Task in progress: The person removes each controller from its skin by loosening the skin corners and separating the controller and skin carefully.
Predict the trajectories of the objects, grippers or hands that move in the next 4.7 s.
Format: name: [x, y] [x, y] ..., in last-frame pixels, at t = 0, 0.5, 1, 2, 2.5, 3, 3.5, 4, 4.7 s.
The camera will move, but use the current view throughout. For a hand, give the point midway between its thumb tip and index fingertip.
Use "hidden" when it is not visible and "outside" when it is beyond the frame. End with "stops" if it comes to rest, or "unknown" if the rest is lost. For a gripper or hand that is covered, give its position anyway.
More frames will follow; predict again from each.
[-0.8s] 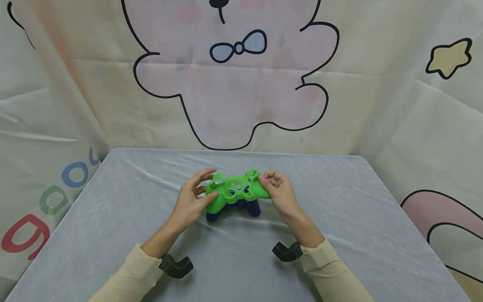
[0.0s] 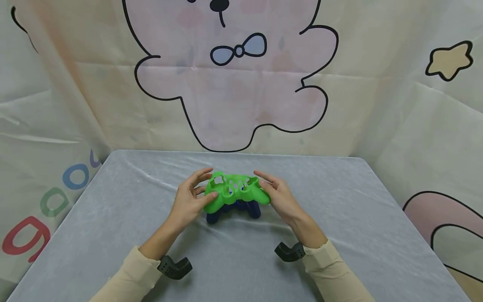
green silicone controller skin: [236, 189] [232, 193] [238, 190] [232, 192] [236, 186] [261, 185] [283, 189] [299, 202] [300, 209]
left hand: [218, 182] [216, 184] [220, 186] [218, 187] [220, 182] [245, 183] [270, 191] [286, 201] [287, 207]
right hand: [260, 177] [253, 192] [259, 182] [250, 189] [261, 178] [288, 182] [310, 188] [322, 200] [323, 204]

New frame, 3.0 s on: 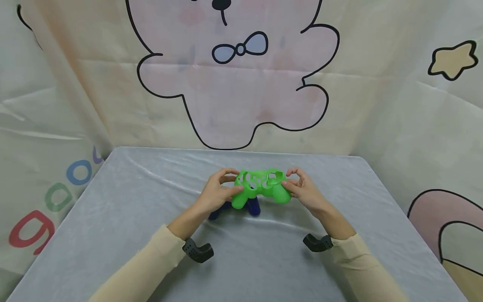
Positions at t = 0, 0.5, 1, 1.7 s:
green silicone controller skin: [260, 183] [283, 187] [298, 200] [300, 208]
left hand: [245, 181] [269, 189] [285, 200] [287, 205]
right hand: [288, 181] [309, 187] [322, 199] [322, 203]

